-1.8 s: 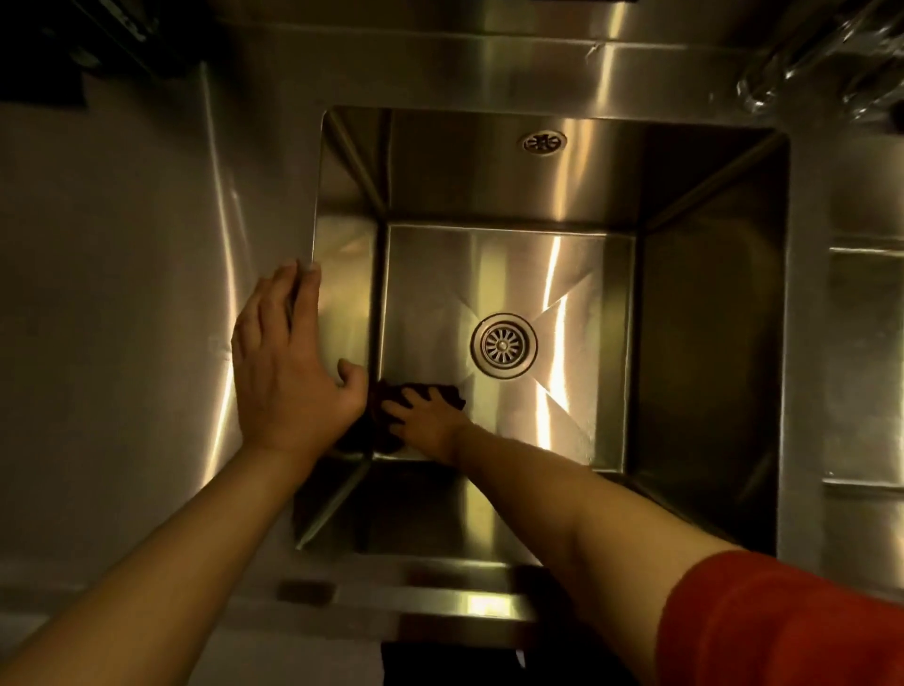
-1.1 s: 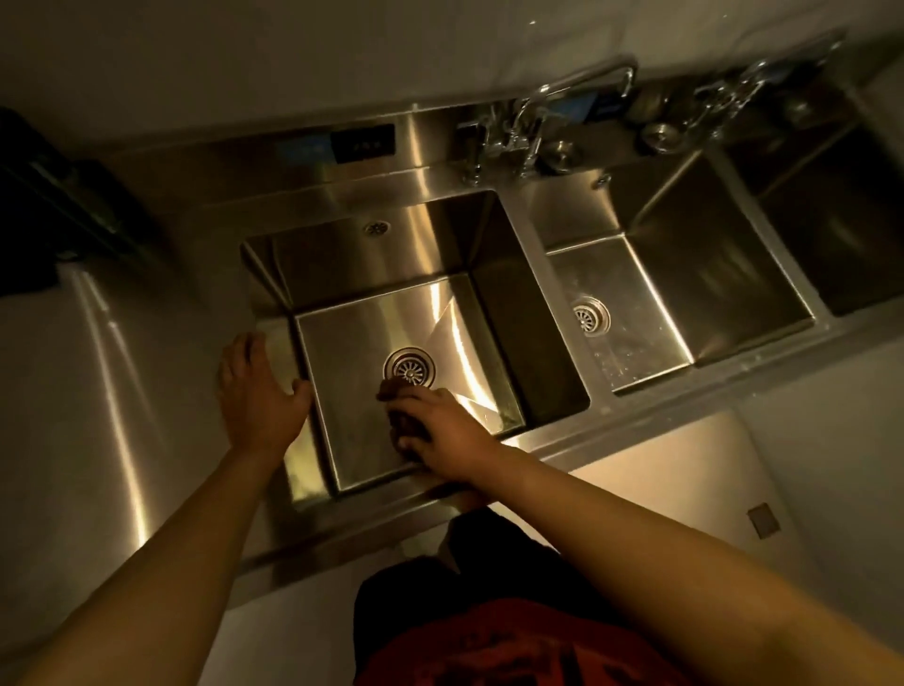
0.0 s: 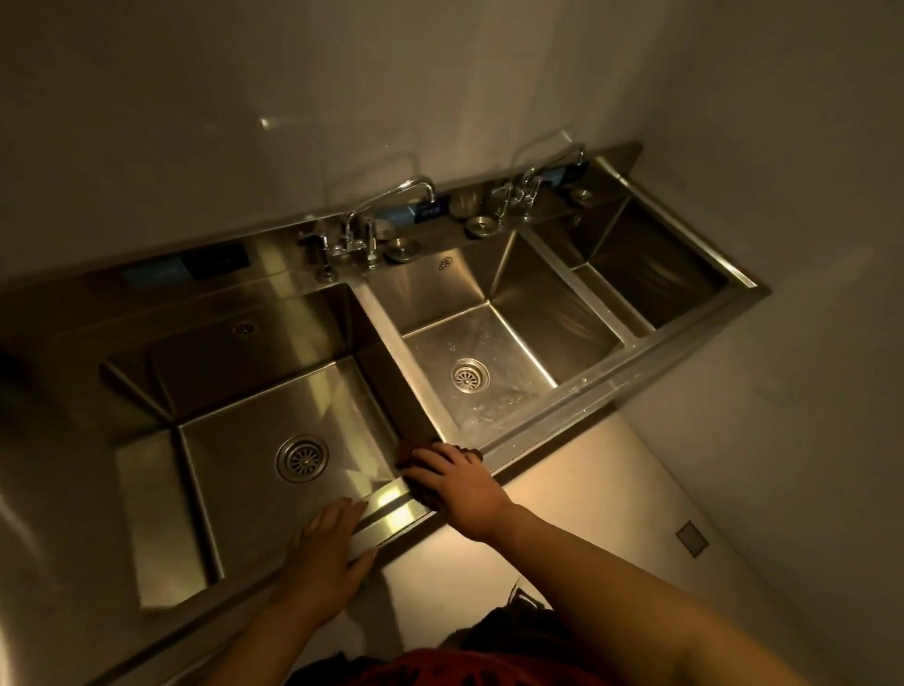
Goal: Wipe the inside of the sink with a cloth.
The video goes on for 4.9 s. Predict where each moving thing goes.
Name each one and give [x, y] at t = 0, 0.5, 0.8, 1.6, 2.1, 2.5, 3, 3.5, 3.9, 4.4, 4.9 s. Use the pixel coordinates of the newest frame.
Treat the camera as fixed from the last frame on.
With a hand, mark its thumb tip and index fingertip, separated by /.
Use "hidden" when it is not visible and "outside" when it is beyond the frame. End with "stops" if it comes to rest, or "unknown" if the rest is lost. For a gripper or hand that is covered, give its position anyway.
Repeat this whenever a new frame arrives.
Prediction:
dark reddish-brown cloth: [431, 467] [510, 404] [619, 351] [507, 409] [556, 381] [619, 337] [595, 297] [529, 229] [549, 259] [590, 345] [491, 399]
left hand: [375, 544]/[365, 497] [493, 484]/[475, 458] [507, 462]/[500, 441] [512, 442]/[507, 403] [555, 419]/[531, 395] [612, 385]/[592, 361] [633, 382]/[625, 346] [625, 361]/[604, 348] [623, 368]/[602, 353] [584, 374]/[565, 378] [455, 377]/[433, 365]
right hand: [428, 499]/[405, 470] [548, 433]/[521, 416] [641, 370]/[612, 357] [496, 443]/[479, 423] [556, 389]/[540, 379] [625, 341]/[606, 337] [611, 333]/[598, 302] [539, 253]/[531, 232] [568, 289]/[552, 266] [595, 367]/[574, 348] [489, 394]/[477, 397]

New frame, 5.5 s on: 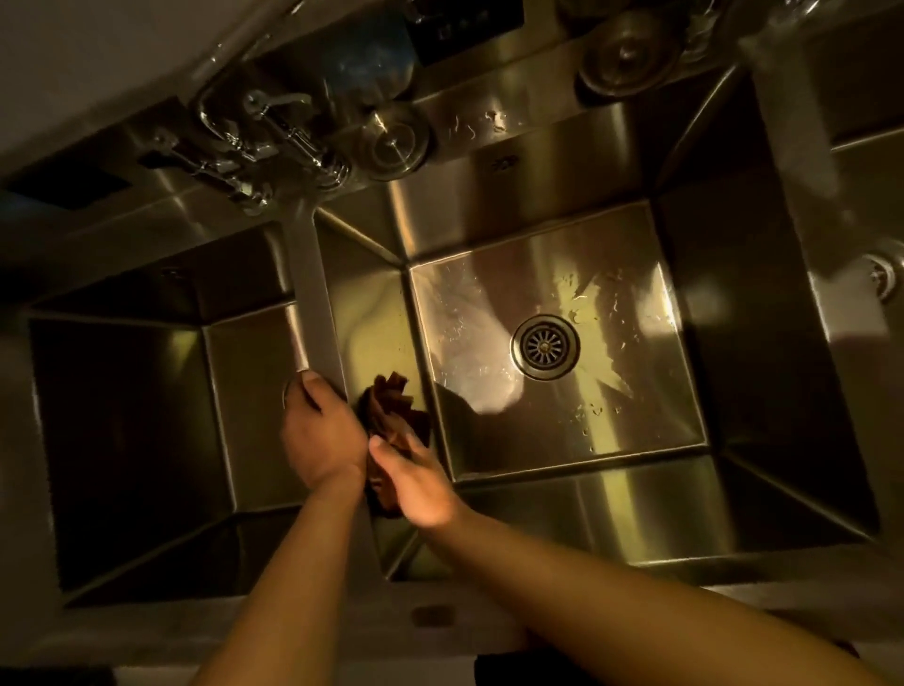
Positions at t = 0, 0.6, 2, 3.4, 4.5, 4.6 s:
dark reddish-brown cloth: [395, 424] [404, 307] [454, 408] [511, 415] [514, 438] [551, 437]
right hand: [376, 453]/[375, 427] [387, 313]/[392, 304] [432, 423]/[430, 419] [539, 413]/[509, 394] [533, 446]/[501, 424] [573, 451]/[541, 430]

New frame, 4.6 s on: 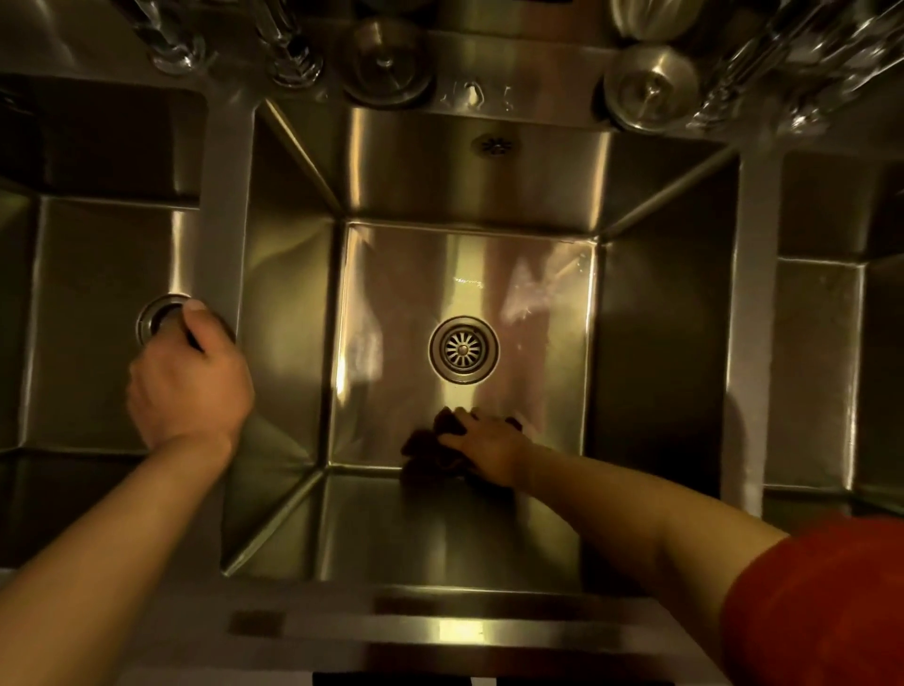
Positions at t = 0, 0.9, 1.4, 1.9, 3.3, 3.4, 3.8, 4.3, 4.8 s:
dark reddish-brown cloth: [446, 441] [532, 268] [456, 450] [452, 341] [374, 331] [399, 267] [504, 327] [408, 394] [379, 338]
left hand: [188, 298]/[207, 331] [186, 300]/[207, 333] [188, 299]/[208, 330] [187, 300]/[216, 333] [188, 301]/[215, 335] [188, 301]/[215, 333] [187, 303]/[213, 336] [297, 341]/[248, 257] [297, 347]/[288, 310]
right hand: [464, 460]/[438, 432] [559, 281]/[556, 252] [488, 454]/[459, 437] [465, 341]/[458, 323] [392, 338]/[370, 308] [417, 290]/[408, 251] [515, 369]/[521, 324] [439, 424]/[406, 386] [381, 363]/[348, 345]

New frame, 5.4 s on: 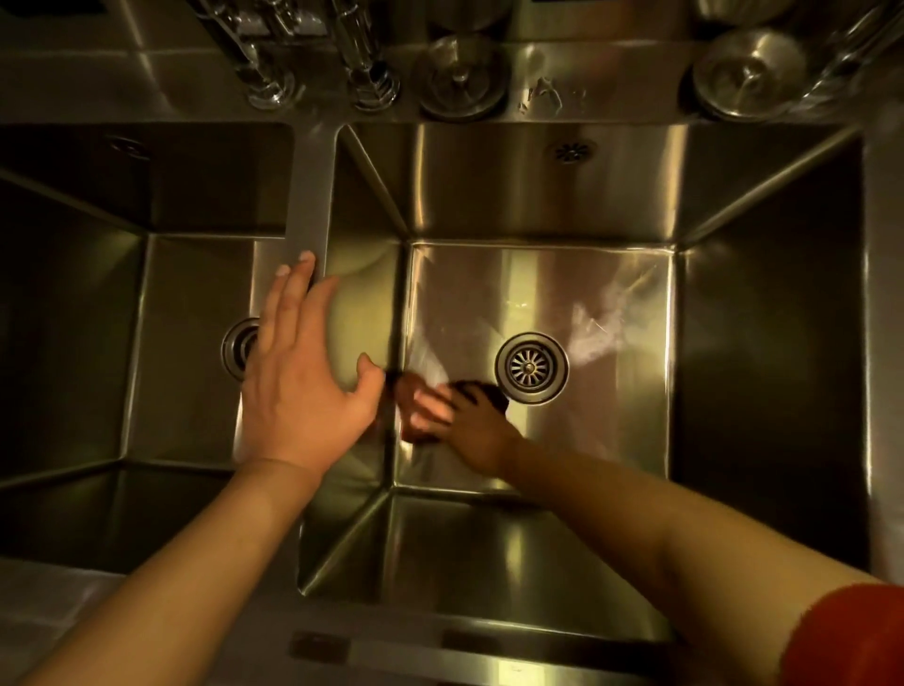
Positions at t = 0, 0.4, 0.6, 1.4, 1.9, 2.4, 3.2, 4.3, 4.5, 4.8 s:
dark reddish-brown cloth: [435, 406] [455, 372] [538, 316] [544, 502] [422, 610] [700, 681] outside outside outside outside
left hand: [364, 354]/[331, 276] [357, 350]/[313, 268] [358, 353]/[313, 267] [389, 386]/[318, 280] [348, 555]/[354, 482] [529, 679]/[521, 610] outside/[731, 660] outside outside outside
right hand: [446, 433]/[414, 412] [482, 386]/[455, 374] [554, 347]/[539, 312] [560, 552]/[557, 476] [374, 641]/[372, 573] outside/[650, 647] outside outside outside outside

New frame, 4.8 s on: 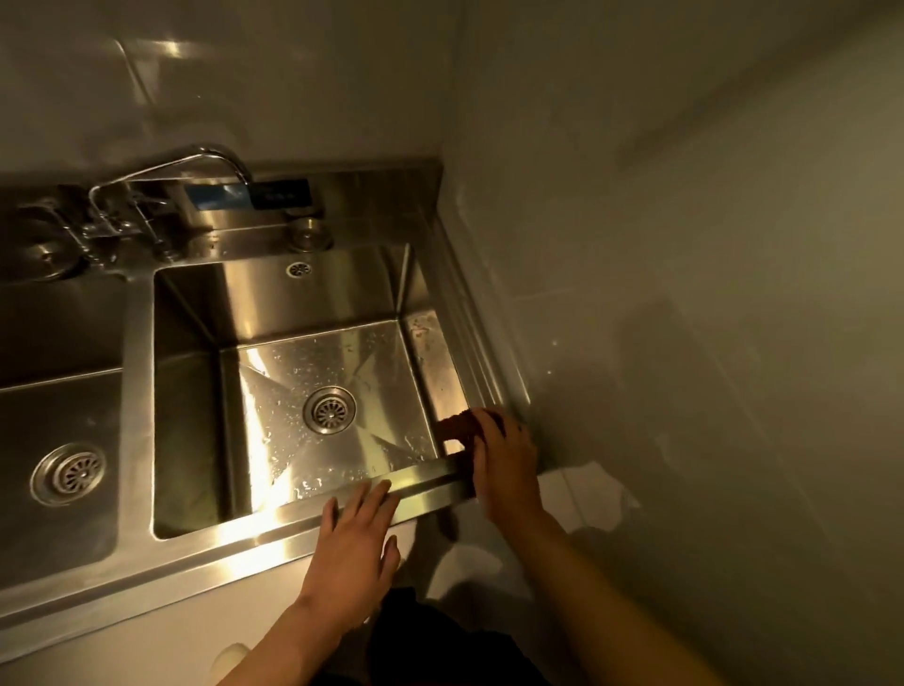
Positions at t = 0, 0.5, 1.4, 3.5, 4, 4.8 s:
dark reddish-brown cloth: [470, 429] [480, 386] [426, 270] hidden [198, 348] [234, 412]
left hand: [393, 542]/[397, 501] [442, 502]/[451, 462] [448, 443]/[455, 404] [150, 403]/[147, 350] [150, 405]/[149, 360] [161, 390]/[144, 349]
right hand: [477, 441]/[476, 409] [464, 428]/[462, 391] [423, 305]/[416, 278] unknown

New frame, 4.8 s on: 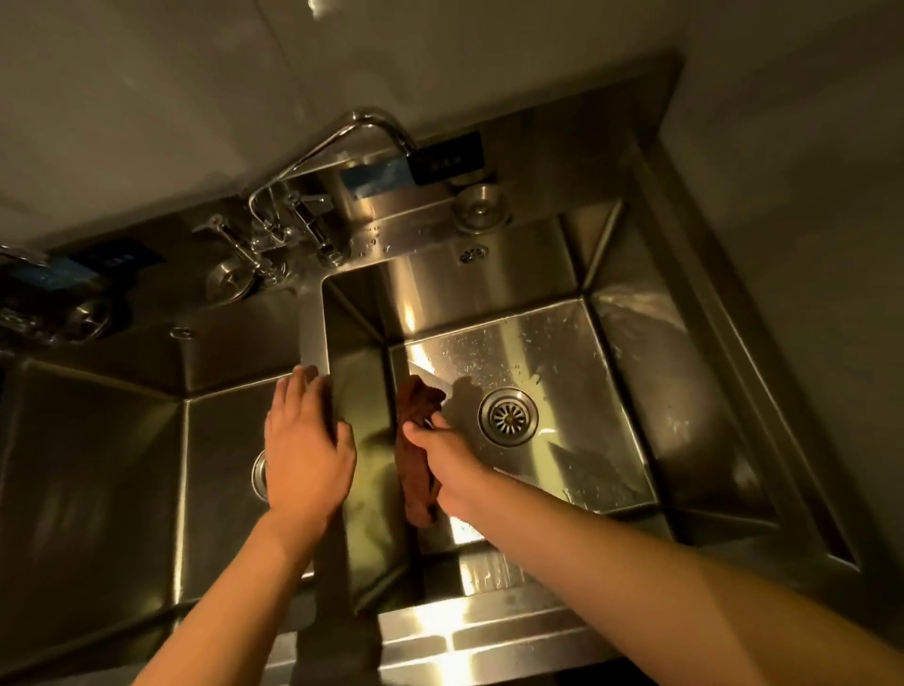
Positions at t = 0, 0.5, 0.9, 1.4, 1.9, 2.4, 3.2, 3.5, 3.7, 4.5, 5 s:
dark reddish-brown cloth: [415, 446] [445, 310] [389, 236] [407, 354] [383, 311] [546, 303] [490, 322] [568, 310] [595, 328] [604, 374] [632, 397]
left hand: [340, 425]/[319, 378] [374, 380]/[317, 334] stops
right hand: [399, 427]/[404, 410] [439, 326]/[446, 290] [392, 272]/[394, 224] [415, 370]/[400, 340] [391, 336]/[383, 338] [572, 303]/[566, 303] [511, 330]/[499, 325] [594, 329]/[576, 314] [602, 362]/[593, 348] [619, 386]/[612, 371] [644, 424]/[644, 412]

